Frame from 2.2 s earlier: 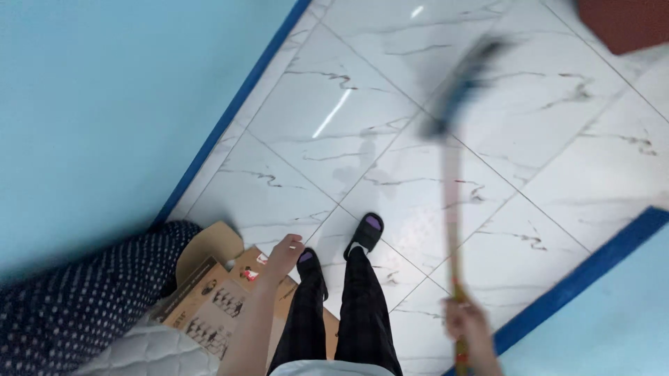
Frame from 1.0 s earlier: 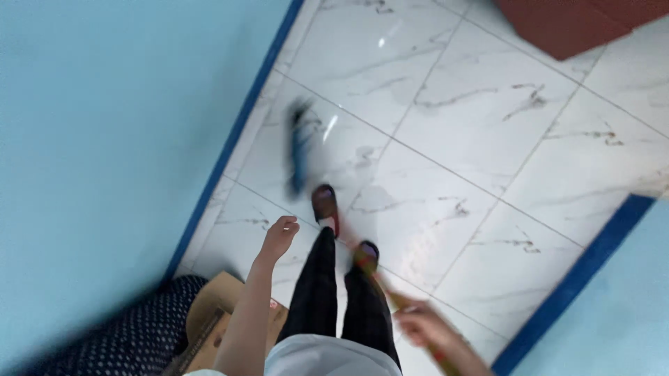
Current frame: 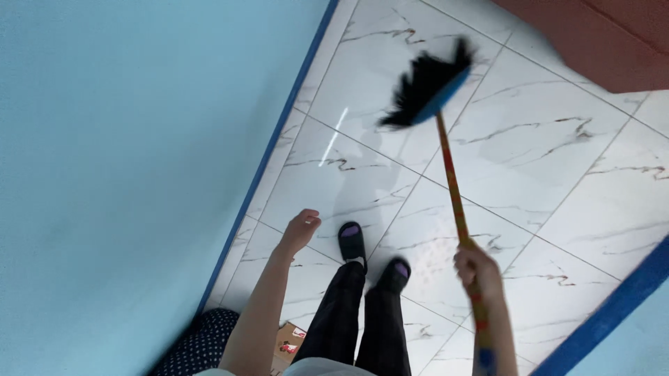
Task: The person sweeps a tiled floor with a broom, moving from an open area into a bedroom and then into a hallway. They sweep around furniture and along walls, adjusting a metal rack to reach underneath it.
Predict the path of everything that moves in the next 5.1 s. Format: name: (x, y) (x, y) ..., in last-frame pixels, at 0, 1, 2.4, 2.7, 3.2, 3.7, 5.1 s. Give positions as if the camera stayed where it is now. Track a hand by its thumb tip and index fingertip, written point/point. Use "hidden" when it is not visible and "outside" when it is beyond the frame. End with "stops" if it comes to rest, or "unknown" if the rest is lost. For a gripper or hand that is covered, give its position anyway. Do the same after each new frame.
broom with blue head and black bristles: (451, 172) (538, 142) (580, 197) (469, 183) outside (646, 245) hidden
left hand: (320, 222)/(318, 216) (386, 199)/(379, 196) (473, 176)/(462, 167) (481, 147)/(472, 140) (540, 186)/(522, 174) (626, 198)/(611, 190) outside
right hand: (461, 247)/(462, 244) (554, 210)/(557, 217) (569, 320)/(571, 315) (464, 252)/(451, 241) outside (649, 356)/(640, 346) unknown

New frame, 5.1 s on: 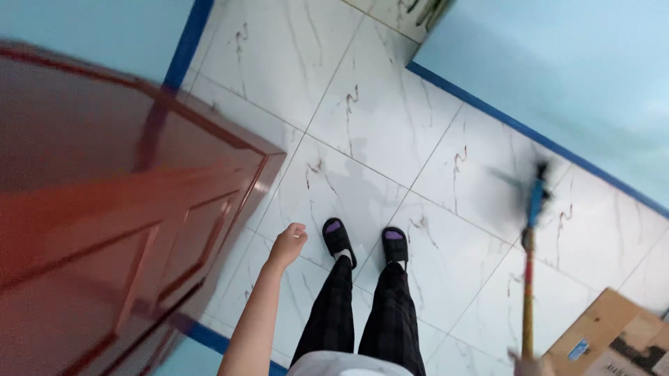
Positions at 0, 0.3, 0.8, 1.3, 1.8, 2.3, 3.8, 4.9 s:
broom with blue head and black bristles: hidden (482, 204) (382, 119) (477, 270) (349, 127) (387, 30) (320, 65) (329, 62)
left hand: (305, 235)/(304, 230) (303, 229)/(302, 222) (307, 233)/(305, 228) (282, 220)/(282, 215) (297, 225)/(295, 221) (320, 168)/(317, 167) (263, 113)/(264, 115) (287, 79)/(284, 88)

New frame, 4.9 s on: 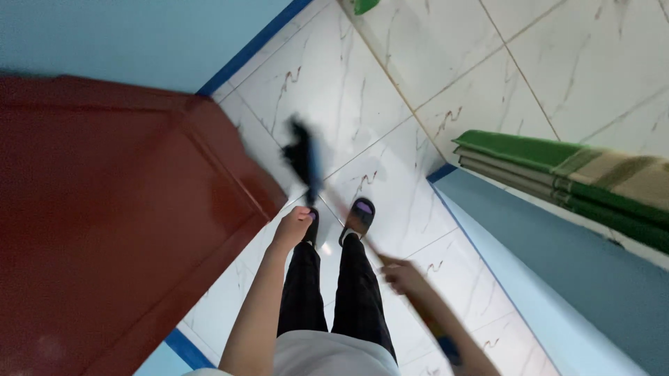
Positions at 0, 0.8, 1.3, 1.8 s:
broom with blue head and black bristles: (355, 230) (305, 210) (401, 111) (263, 177)
left hand: (313, 217)/(308, 211) (295, 220)/(293, 215) (294, 218)/(291, 214) (263, 180)/(264, 177)
right hand: (382, 269)/(382, 268) (360, 250)/(352, 237) (414, 168)/(419, 154) (305, 223)/(298, 213)

